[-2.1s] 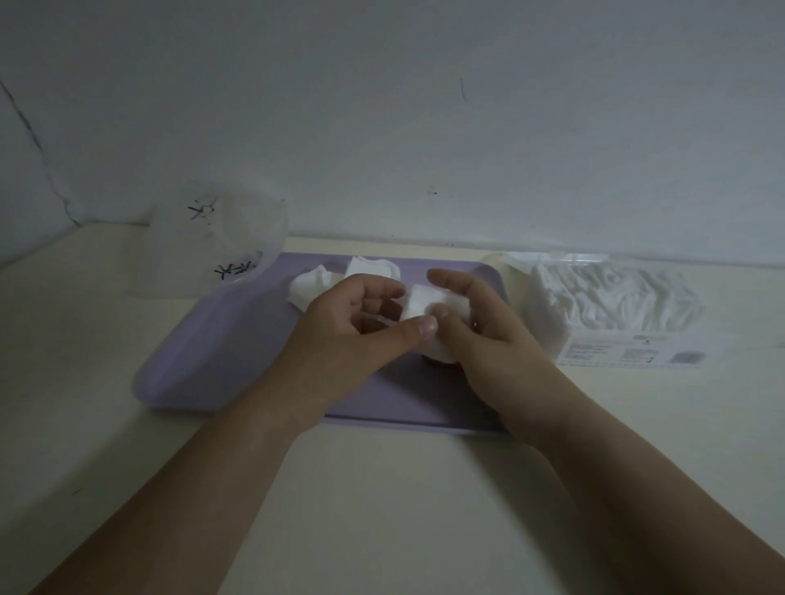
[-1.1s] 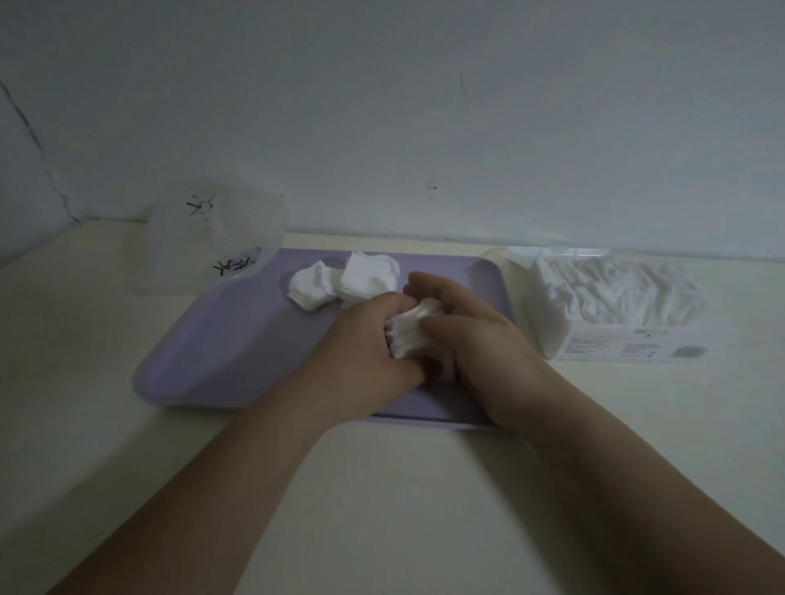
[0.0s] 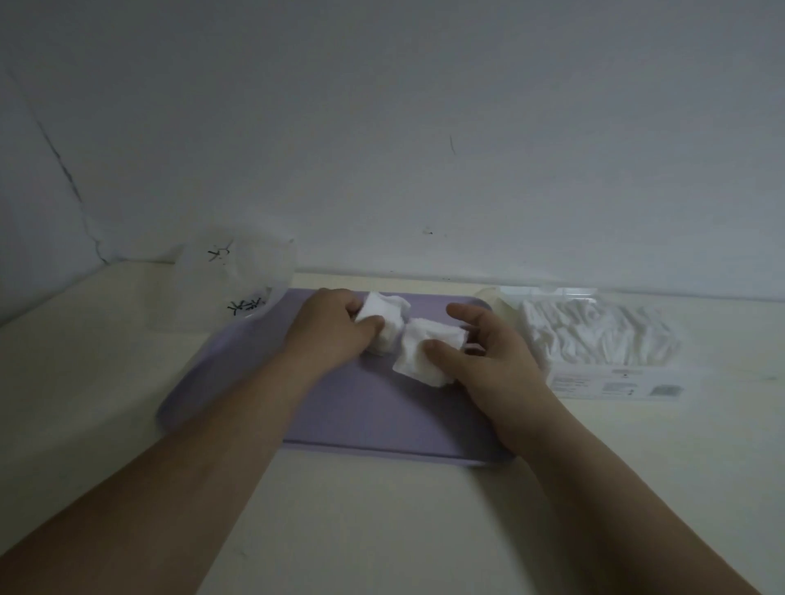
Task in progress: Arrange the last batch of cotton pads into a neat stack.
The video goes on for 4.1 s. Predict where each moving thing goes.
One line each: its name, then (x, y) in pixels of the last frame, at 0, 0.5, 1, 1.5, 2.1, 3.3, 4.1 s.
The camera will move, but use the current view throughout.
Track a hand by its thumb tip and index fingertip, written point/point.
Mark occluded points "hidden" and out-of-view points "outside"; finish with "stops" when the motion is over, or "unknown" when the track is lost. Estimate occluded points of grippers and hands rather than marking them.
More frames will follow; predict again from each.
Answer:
thick stack of white cotton pads: (429, 351) (435, 354) (440, 356) (421, 352) (413, 363) (453, 334) (448, 334)
white square cotton pad: (384, 319) (365, 324) (393, 356) (400, 384) (404, 372) hidden hidden
left hand: (378, 321)/(365, 322) (350, 317)/(351, 311) (400, 381)/(390, 336) (402, 398)/(400, 362) (393, 346)/(387, 327) (376, 318)/(374, 297) (369, 295)/(373, 292)
right hand: (424, 350)/(445, 310) (436, 353)/(445, 310) (420, 354)/(444, 315) (427, 367)/(432, 336) (415, 390)/(422, 317) (444, 346)/(464, 307) (440, 340)/(468, 306)

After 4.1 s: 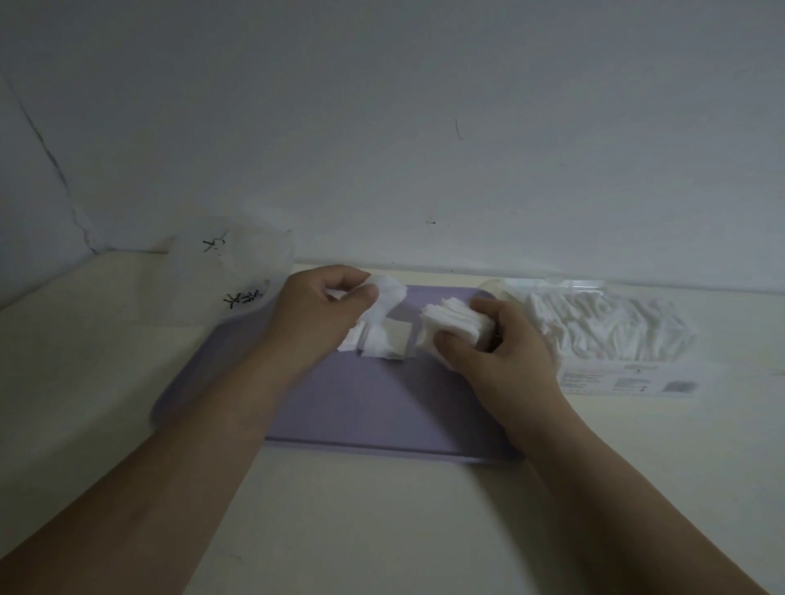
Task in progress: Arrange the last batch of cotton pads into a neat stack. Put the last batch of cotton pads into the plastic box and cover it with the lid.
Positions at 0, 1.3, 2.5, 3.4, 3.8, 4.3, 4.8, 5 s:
thick stack of white cotton pads: (454, 328) (430, 345) (421, 357) (586, 286) (705, 301) (644, 319) (633, 320) hidden
thin white cotton pad: (381, 298) (416, 350) hidden hidden hidden hidden hidden hidden
left hand: (371, 287)/(375, 284) (414, 356)/(405, 343) (415, 384)/(427, 362) (552, 293)/(547, 265) (643, 342)/(655, 343) (607, 349)/(627, 358) (598, 356)/(615, 357) (599, 358)/(610, 355)
right hand: (446, 335)/(475, 299) (430, 353)/(439, 317) (442, 404)/(419, 311) (586, 294)/(581, 283) (699, 296)/(710, 318) (650, 333)/(662, 312) (622, 341)/(681, 339) (605, 348)/(633, 345)

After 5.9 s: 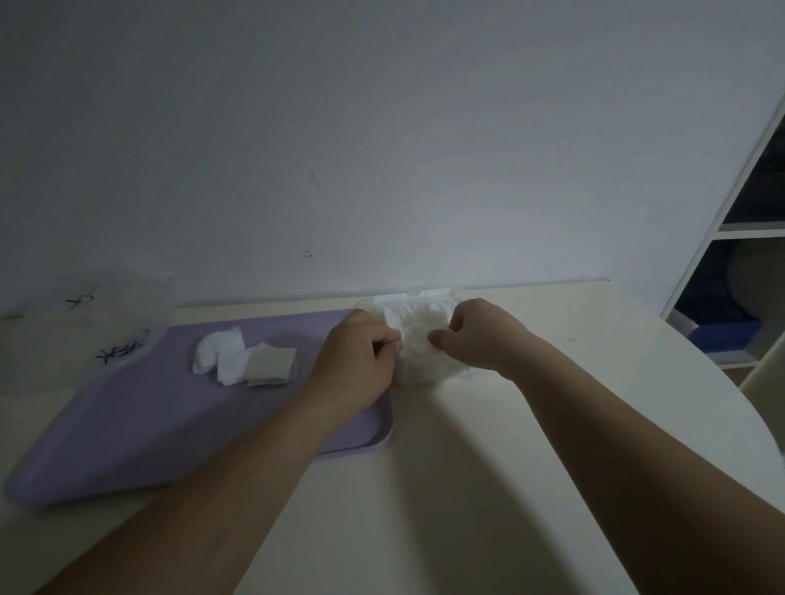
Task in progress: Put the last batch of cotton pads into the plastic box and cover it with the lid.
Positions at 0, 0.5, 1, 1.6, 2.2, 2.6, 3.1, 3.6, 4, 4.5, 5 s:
small stack of white cotton pads: (271, 364) (271, 364) (271, 363) (308, 349) (304, 348) (288, 358) (286, 359) (278, 364) (284, 367) (282, 366) (297, 354)
white square cotton pad: (234, 366) (234, 366) (239, 359) (244, 350) (281, 357) (279, 362) hidden hidden hidden hidden hidden
left hand: (394, 343)/(395, 355) (315, 357)/(330, 344) (233, 356)/(196, 386) (239, 355)/(237, 337) (281, 367)/(277, 355) (283, 374)/(268, 360) (277, 376)/(270, 354) (260, 380)/(278, 349) (238, 367)/(251, 358) (246, 384)/(268, 360) (228, 355)/(243, 335)
right hand: (434, 334)/(456, 340) (313, 310)/(331, 339) (267, 365)/(292, 348) (295, 354)/(303, 340) (295, 349)/(283, 347) (294, 352)/(271, 353) (289, 369)/(280, 334) (304, 382)/(291, 322) (316, 374)/(289, 332) (296, 369)/(292, 320) (302, 356)/(292, 337)

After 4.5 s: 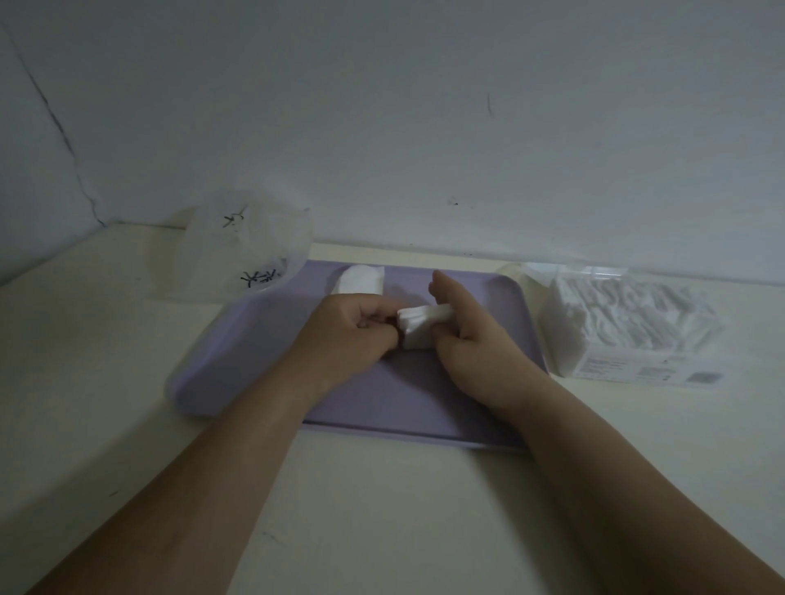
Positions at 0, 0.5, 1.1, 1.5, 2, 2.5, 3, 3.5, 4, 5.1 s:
small stack of white cotton pads: (423, 325) (441, 314) (459, 311) (461, 306) (456, 307) (446, 308) (460, 311) (420, 345) (432, 330) (764, 306)
curled white cotton pad: (358, 281) (374, 285) (402, 331) (391, 333) (394, 307) (386, 300) (410, 301) (413, 316) (430, 334) hidden
left hand: (389, 337)/(418, 317) (370, 301)/(390, 283) (393, 332)/(385, 315) (392, 339)/(386, 330) (375, 296)/(383, 293) (377, 292)/(388, 291) (408, 310)/(403, 285) (414, 343)/(412, 320) (423, 353)/(426, 329) (684, 331)/(695, 314)
right hand: (441, 333)/(440, 276) (450, 319)/(443, 295) (461, 314)/(459, 310) (463, 311)/(466, 310) (460, 308)/(463, 307) (443, 309)/(447, 299) (443, 310)/(448, 303) (418, 345)/(409, 321) (436, 352)/(431, 284) (771, 297)/(771, 310)

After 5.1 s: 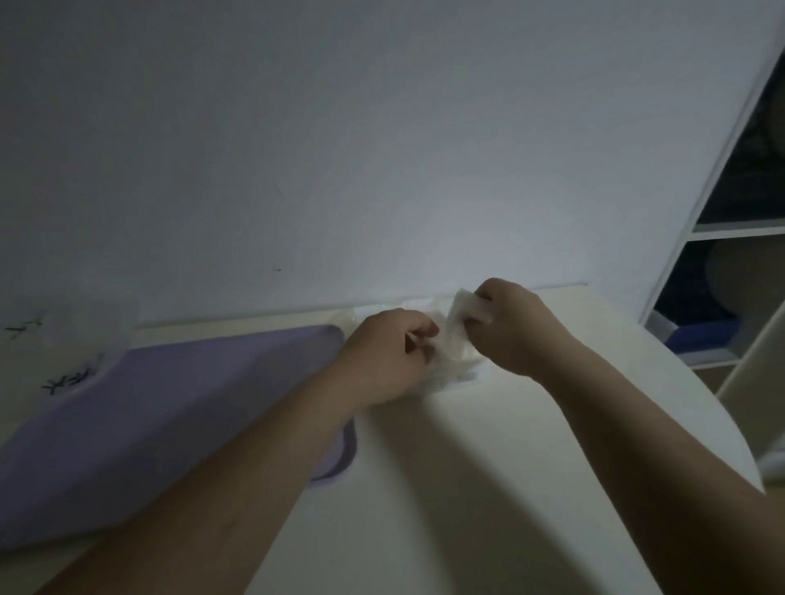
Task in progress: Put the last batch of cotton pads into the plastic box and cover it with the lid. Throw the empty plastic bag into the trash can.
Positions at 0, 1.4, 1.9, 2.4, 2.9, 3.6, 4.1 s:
clear plastic box lid: (399, 308) (416, 294) (422, 331) (418, 321) (410, 322) (423, 322) (423, 322)
translucent plastic bag with black writing: (55, 358) (55, 358) (55, 358) (55, 358) (55, 358) (38, 356) (247, 259)
left hand: (432, 347)/(440, 331) (365, 326)/(368, 307) (363, 355)/(361, 324) (356, 368)/(369, 331) (358, 366)/(371, 332) (115, 425)/(83, 415) (230, 288)/(245, 238)
right hand: (474, 310)/(477, 319) (388, 368)/(390, 350) (398, 389)/(430, 300) (378, 363)/(385, 322) (424, 357)/(390, 334) (155, 398)/(149, 396) (231, 297)/(248, 261)

